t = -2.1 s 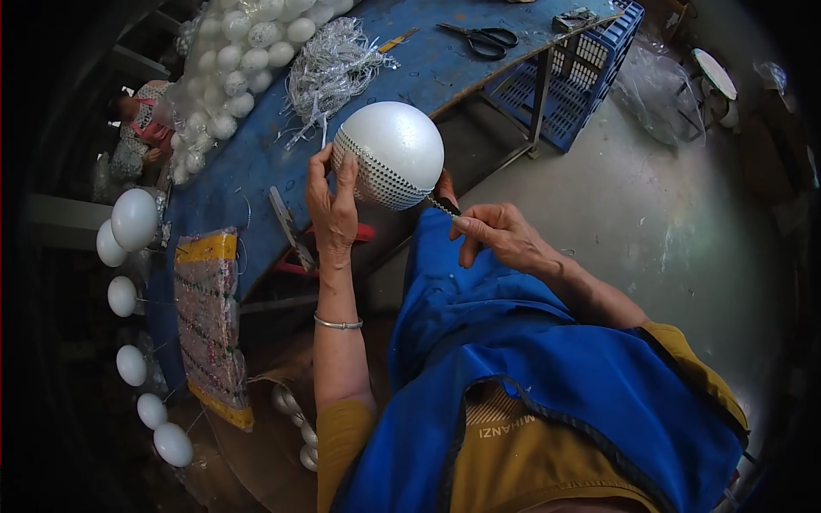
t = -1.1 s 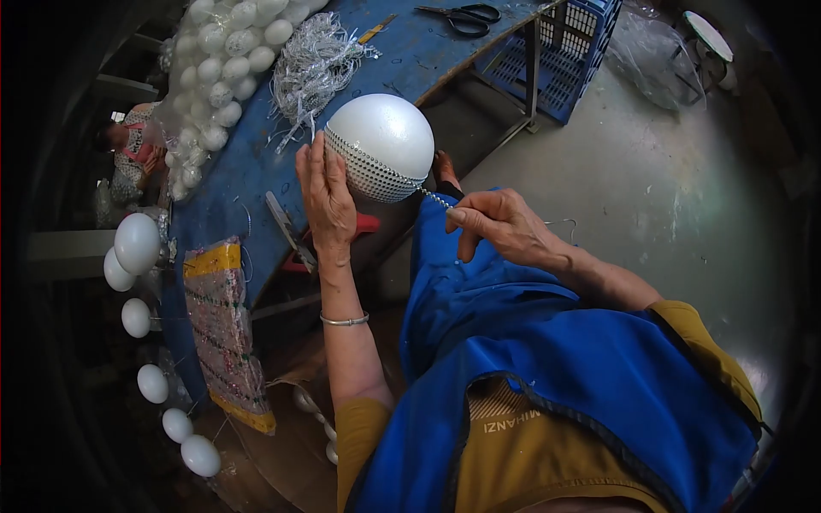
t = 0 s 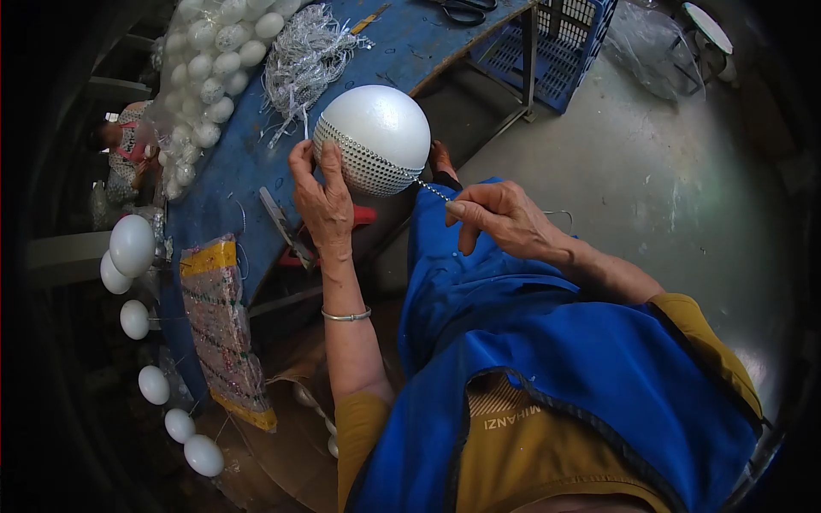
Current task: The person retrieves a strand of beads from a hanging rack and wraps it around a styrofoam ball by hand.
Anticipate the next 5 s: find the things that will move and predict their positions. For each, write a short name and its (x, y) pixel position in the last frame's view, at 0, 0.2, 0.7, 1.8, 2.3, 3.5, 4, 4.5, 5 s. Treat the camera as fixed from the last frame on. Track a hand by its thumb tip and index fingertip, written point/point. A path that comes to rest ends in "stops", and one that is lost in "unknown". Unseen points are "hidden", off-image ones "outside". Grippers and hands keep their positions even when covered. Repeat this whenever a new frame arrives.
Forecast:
white styrofoam ball partly wrapped in beads: (372, 140) (375, 142) (377, 141) (377, 148) (379, 151) (380, 152) (380, 157) (377, 155) (372, 155)
silver bead strand: (434, 190) (441, 187) (437, 193) (441, 187) (435, 199) (438, 208) (438, 211) (439, 212) (433, 217)
left hand: (323, 145)/(320, 143) (317, 138)/(315, 141) (335, 147)/(321, 136) (341, 143)/(322, 146) (344, 152)/(326, 139) (340, 143)/(322, 140) (362, 159)/(320, 138) (341, 141)/(323, 137) (334, 151)/(320, 137)
right hand: (452, 205)/(455, 226) (461, 200)/(461, 222) (455, 207)/(458, 232) (462, 205)/(464, 225) (448, 218)/(453, 238) (454, 229)/(456, 245) (450, 232)/(454, 247) (452, 239)/(459, 252) (448, 245)/(452, 256)

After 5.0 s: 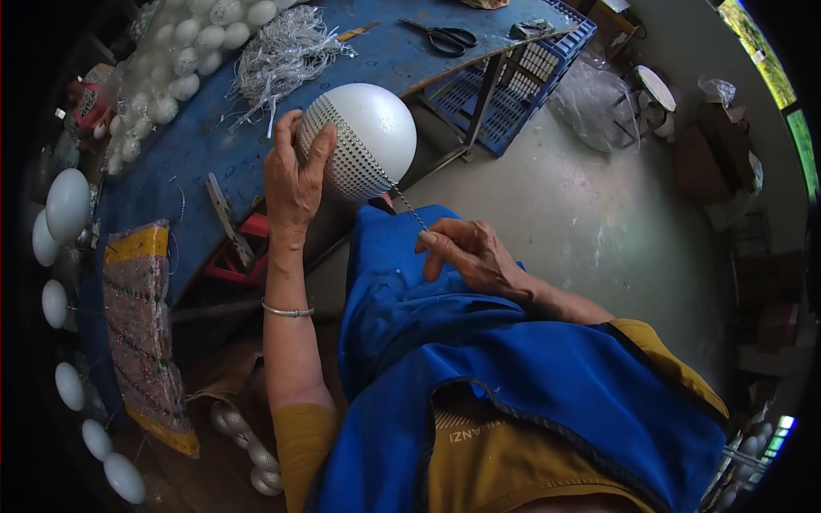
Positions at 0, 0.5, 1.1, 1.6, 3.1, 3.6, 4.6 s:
silver bead strand: (410, 209) (404, 201) (408, 196) (408, 189) (426, 188) (424, 187) (419, 182)
left hand: (330, 124)/(308, 114) (324, 119)/(305, 116) (320, 117)/(294, 111) (326, 128)/(301, 111) (315, 115)/(291, 116) (309, 103)/(301, 114) (325, 114)/(303, 110)
right hand: (427, 235)/(422, 252) (416, 219)/(413, 239) (425, 217)/(421, 237) (425, 203)/(420, 223) (453, 209)/(446, 231) (452, 215)/(446, 236) (443, 203)/(435, 227)

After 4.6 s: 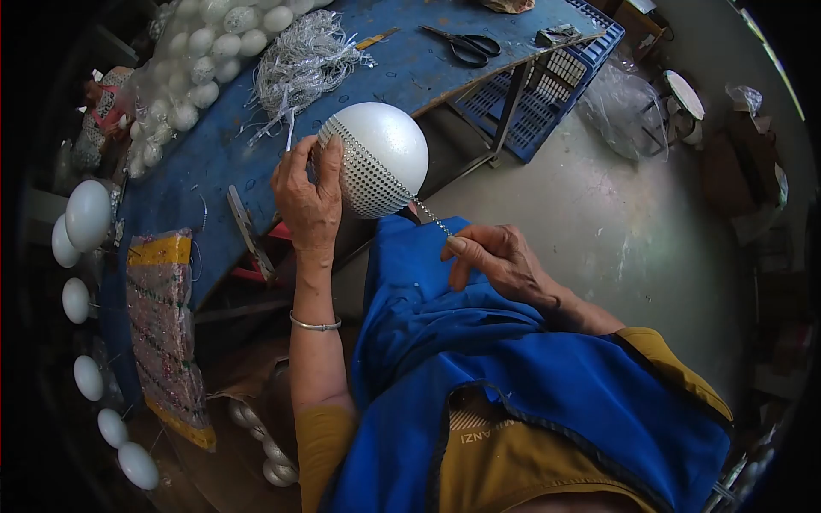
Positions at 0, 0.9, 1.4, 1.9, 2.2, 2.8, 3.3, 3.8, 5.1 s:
white styrofoam ball partly wrapped in beads: (372, 159) (377, 161) (380, 161) (382, 165) (382, 166) (385, 169) (383, 171) stops
silver bead strand: (432, 217) (439, 219) (440, 226) (440, 236) (439, 227) (437, 232) (430, 233) (431, 236) (426, 238)
left hand: (336, 144)/(315, 136) (339, 141)/(317, 136) (343, 141)/(324, 133) (346, 156)/(324, 136) (342, 146)/(327, 134) (351, 145)/(330, 138) (359, 160)/(328, 141) (356, 160)/(328, 145) (340, 146)/(323, 138)
right hand: (455, 241)/(448, 261) (460, 240)/(454, 262) (459, 249)/(456, 270) (459, 259)/(455, 280) (455, 246)/(451, 269) (450, 254)/(444, 277) (442, 254)/(438, 274) (443, 261)/(439, 278) (437, 263)/(436, 281)

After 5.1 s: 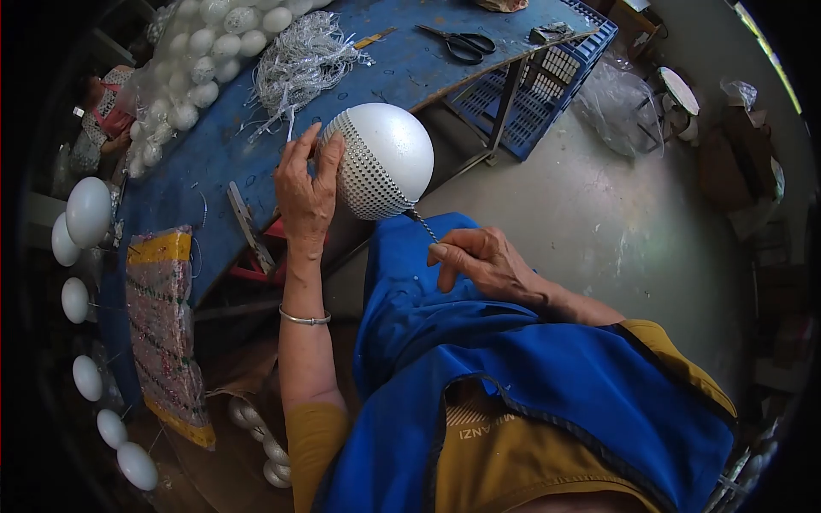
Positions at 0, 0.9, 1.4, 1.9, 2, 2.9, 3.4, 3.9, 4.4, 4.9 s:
silver bead strand: (425, 224) (423, 222) (425, 218) (427, 208) (431, 209) (437, 208) (431, 197) (438, 205) (446, 215) (437, 206)
right hand: (436, 248)/(435, 267) (437, 247)/(436, 264) (442, 244)/(440, 262) (447, 231)/(444, 251) (453, 233)/(448, 253) (461, 235)/(458, 254) (453, 216)/(448, 236) (464, 230)/(459, 249) (474, 248)/(467, 264) (460, 229)/(456, 249)

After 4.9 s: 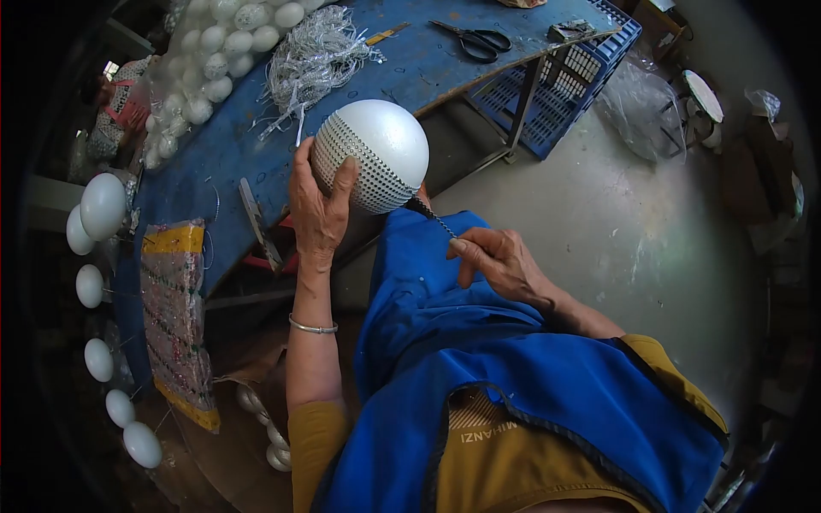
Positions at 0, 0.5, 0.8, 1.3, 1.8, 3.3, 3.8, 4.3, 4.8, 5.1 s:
white styrofoam ball partly wrapped in beads: (371, 156) (374, 157) (376, 157) (378, 159) (381, 160) (386, 165) stops
left hand: (346, 156)/(315, 136) (337, 139)/(322, 135) (332, 136)/(319, 138) (346, 143)/(325, 133) (343, 135)/(328, 140) (358, 148)/(327, 135) (358, 144)/(330, 136) (357, 139)/(332, 135) (365, 151)/(331, 131) (354, 140)/(329, 135)
right hand: (457, 242)/(454, 260) (466, 250)/(462, 268) (467, 247)/(462, 265) (471, 249)/(468, 268) (473, 252)/(468, 272) (459, 253)/(457, 273) (445, 233)/(439, 253) (442, 238)/(439, 257) (431, 229)/(427, 249) (429, 232)/(426, 251)

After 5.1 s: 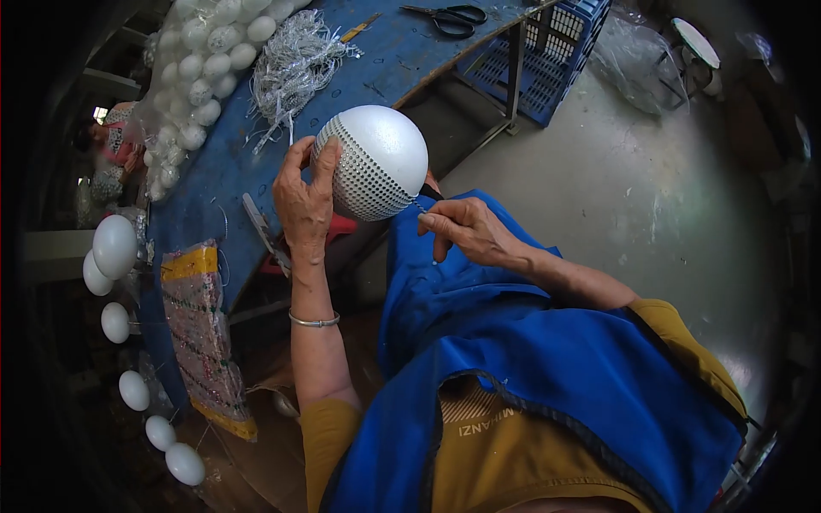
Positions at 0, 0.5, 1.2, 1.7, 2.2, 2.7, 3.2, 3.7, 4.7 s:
left hand: (333, 141)/(312, 139) (333, 146)/(314, 140) (328, 152)/(314, 141) (319, 148)/(308, 142) (329, 151)/(300, 137) (321, 145)/(306, 145) (325, 148)/(306, 141) (319, 143)/(303, 139) (306, 138)/(302, 139)
right hand: (424, 218)/(427, 237) (432, 229)/(434, 247) (428, 228)/(429, 248) (422, 215)/(424, 231) (419, 219)/(422, 235) (423, 213)/(424, 230) (434, 218)/(433, 235) (425, 201)/(425, 220) (431, 199)/(429, 219)

